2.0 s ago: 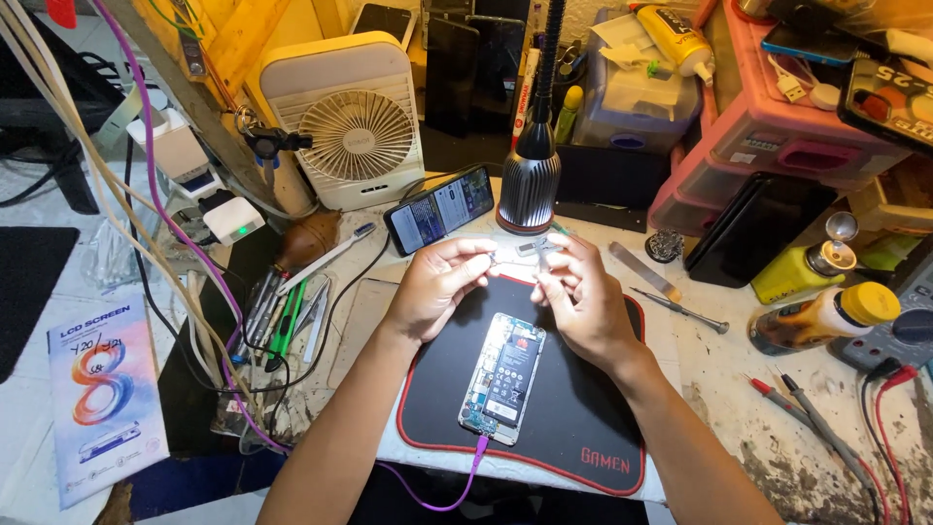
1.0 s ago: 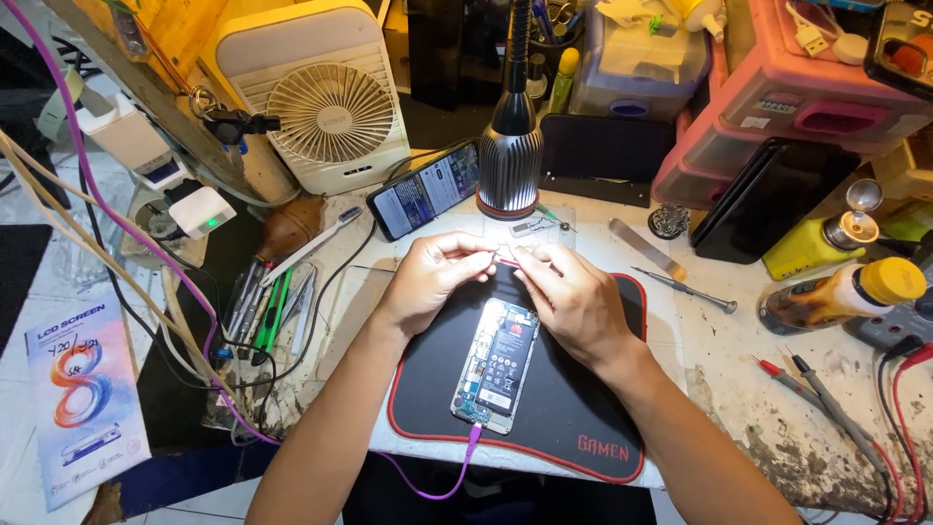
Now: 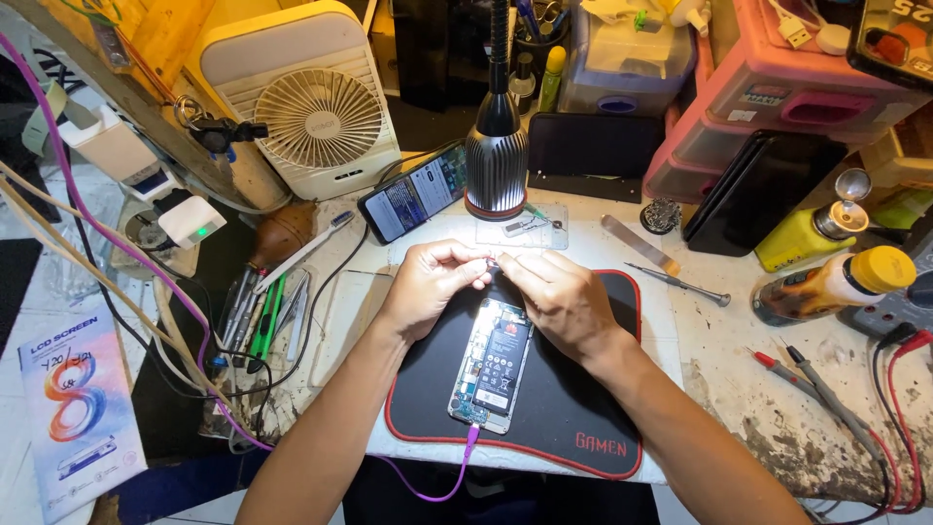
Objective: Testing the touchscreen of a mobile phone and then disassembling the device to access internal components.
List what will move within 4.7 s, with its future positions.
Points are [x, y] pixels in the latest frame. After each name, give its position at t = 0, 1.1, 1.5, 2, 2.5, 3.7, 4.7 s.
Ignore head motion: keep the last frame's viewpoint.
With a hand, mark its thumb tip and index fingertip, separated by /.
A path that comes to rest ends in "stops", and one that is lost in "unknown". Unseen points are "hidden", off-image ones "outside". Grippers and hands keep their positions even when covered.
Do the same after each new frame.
left hand: [491, 263]/[490, 258] [496, 262]/[498, 257] [498, 261]/[499, 256] [503, 264]/[508, 266] [496, 260]/[507, 257] [497, 268]/[502, 268] [503, 264]/[506, 260]
right hand: [510, 273]/[495, 261] [515, 269]/[498, 260] [515, 269]/[500, 260] [523, 280]/[507, 274] [519, 284]/[503, 276] [520, 273]/[514, 265] [517, 268]/[509, 266]

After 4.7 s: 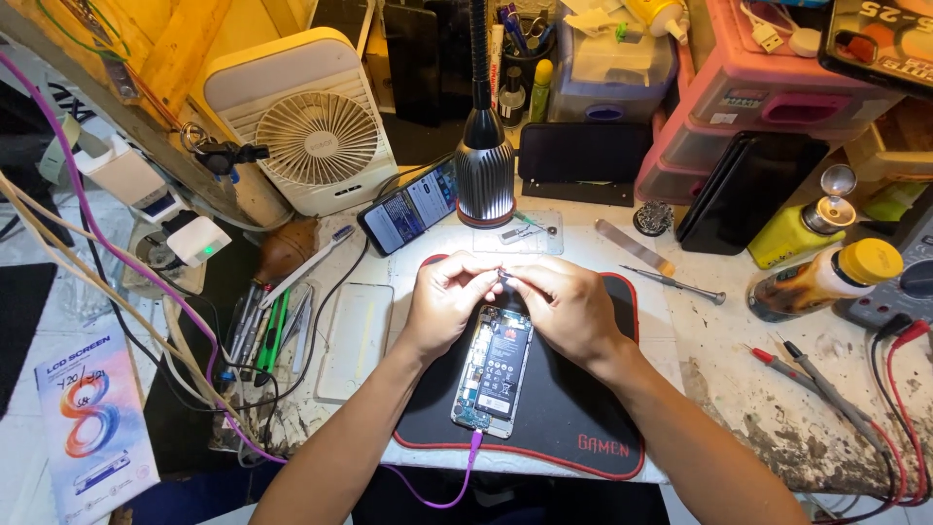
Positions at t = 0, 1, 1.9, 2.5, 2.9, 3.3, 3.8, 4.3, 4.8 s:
right hand: [512, 275]/[504, 273] [511, 287]/[505, 293] [514, 274]/[510, 269] [510, 282]/[507, 277] [509, 279]/[505, 281] [514, 282]/[510, 286] [516, 280]/[503, 284] [521, 293]/[512, 300] [521, 275]/[517, 268]

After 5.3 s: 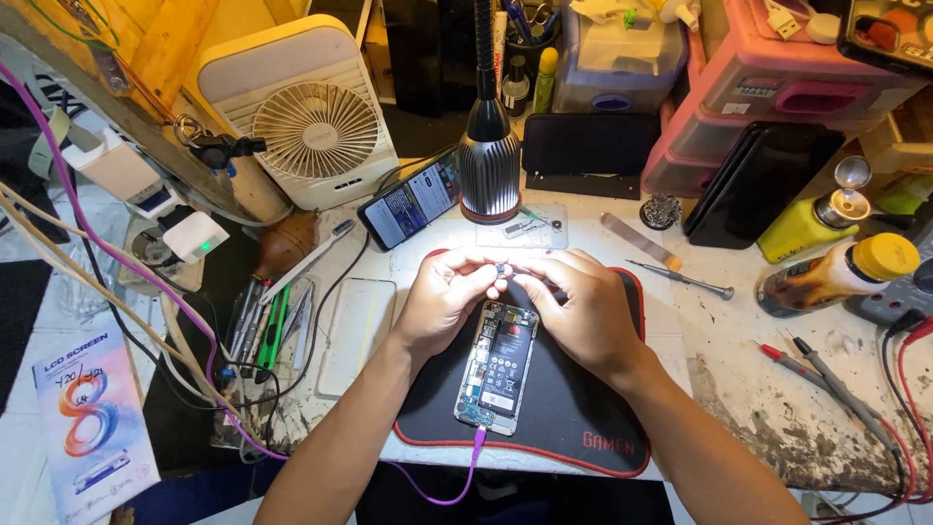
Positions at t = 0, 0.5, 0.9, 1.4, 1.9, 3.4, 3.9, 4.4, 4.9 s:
left hand: [498, 268]/[506, 258] [498, 270]/[506, 262] [499, 274]/[506, 263] [504, 274]/[510, 275] [508, 277]/[512, 281] [508, 279]/[515, 274] stops
right hand: [520, 272]/[517, 268] [517, 275]/[516, 269] [518, 276]/[516, 271] [519, 277]/[517, 267] [521, 282]/[516, 271] [516, 281]/[510, 287] [520, 284]/[519, 274] stops

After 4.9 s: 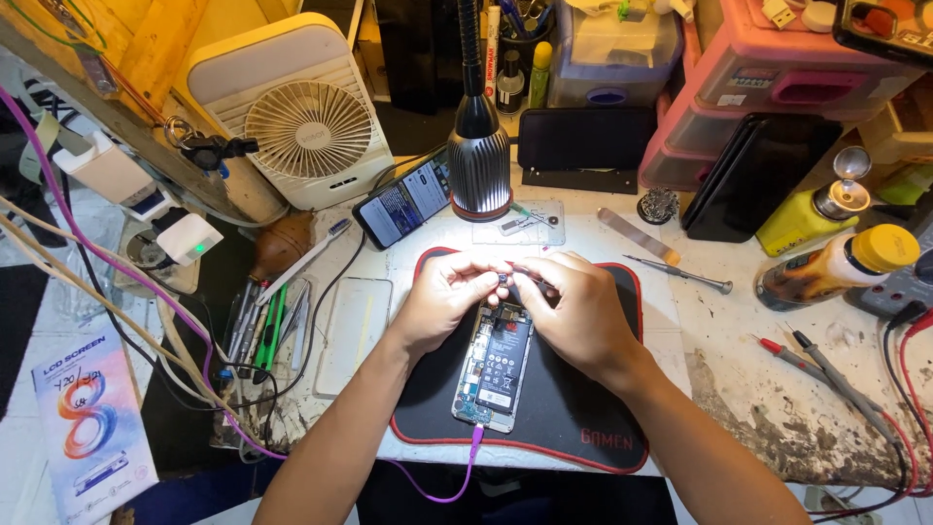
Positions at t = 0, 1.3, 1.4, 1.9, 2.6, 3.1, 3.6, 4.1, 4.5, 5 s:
right hand: [519, 272]/[512, 264] [514, 278]/[511, 275] [516, 280]/[512, 276] [516, 277]/[513, 278] [513, 278]/[502, 266] [511, 283]/[504, 272] [519, 285]/[514, 280] stops

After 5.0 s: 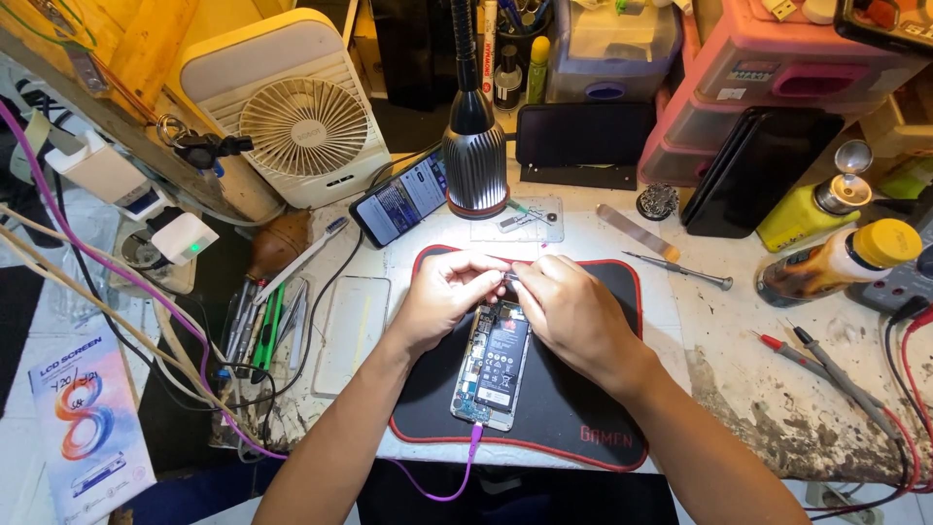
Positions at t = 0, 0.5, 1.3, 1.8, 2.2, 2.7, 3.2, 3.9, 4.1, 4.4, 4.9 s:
small phone camera module: [507, 276] [510, 276] [509, 281] [511, 282] [511, 284] [510, 285] [512, 282] [500, 269] [491, 265] [492, 266] [499, 273]
thin metal blade: hidden hidden hidden hidden hidden hidden hidden hidden [552, 281] [555, 285] [629, 309]
left hand: [500, 276]/[508, 267] [500, 277]/[509, 268] [501, 281]/[510, 273] [501, 280]/[511, 272] [503, 283]/[510, 276] [503, 280]/[510, 272] [505, 282]/[511, 273] [494, 265]/[498, 263] [483, 260]/[487, 261] [484, 262]/[487, 261] [492, 270]/[501, 265]
right hand: [515, 281]/[515, 280] [518, 281]/[518, 282] [525, 290]/[522, 294] [522, 288]/[522, 291] [529, 293]/[527, 301] [520, 289]/[521, 303] [514, 288]/[524, 309] [523, 277]/[516, 277] [554, 286]/[560, 288] [563, 292]/[563, 292] [516, 273]/[515, 269]

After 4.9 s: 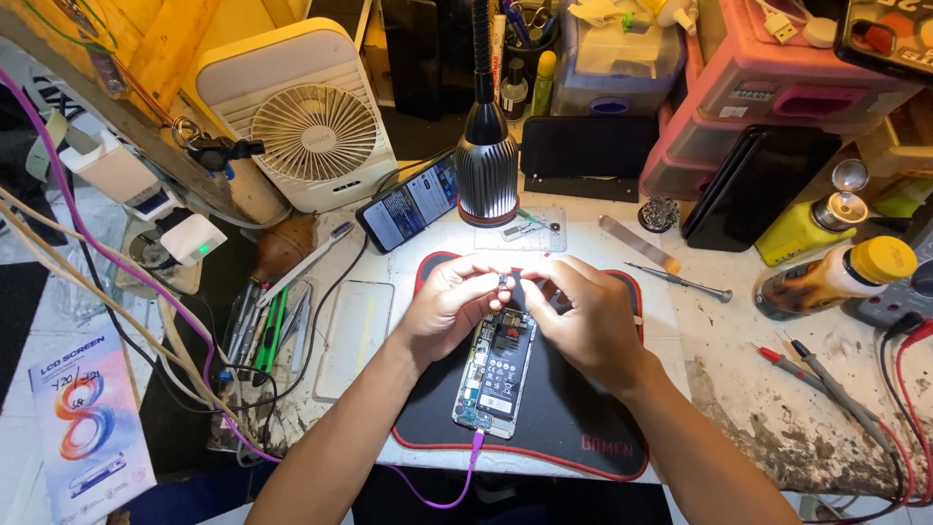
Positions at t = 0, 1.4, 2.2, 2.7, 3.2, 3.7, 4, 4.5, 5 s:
small phone camera module: [504, 280] [511, 291] [510, 284] [513, 284] [518, 290] [523, 294] [519, 295] [503, 276] [507, 284]
left hand: [497, 276]/[506, 272] [511, 289]/[514, 283] [507, 283]/[512, 276] [506, 285]/[515, 287] [510, 290]/[520, 299] [510, 301]/[521, 306] [504, 308]/[514, 310] [498, 270]/[504, 265] [508, 279]/[512, 275]
right hand: [522, 280]/[522, 277] [518, 290]/[514, 289] [515, 281]/[511, 289] [514, 280]/[513, 288] [518, 286]/[512, 293] [521, 295]/[522, 307] [520, 294]/[518, 303] [518, 276]/[514, 274] [513, 283]/[508, 278]

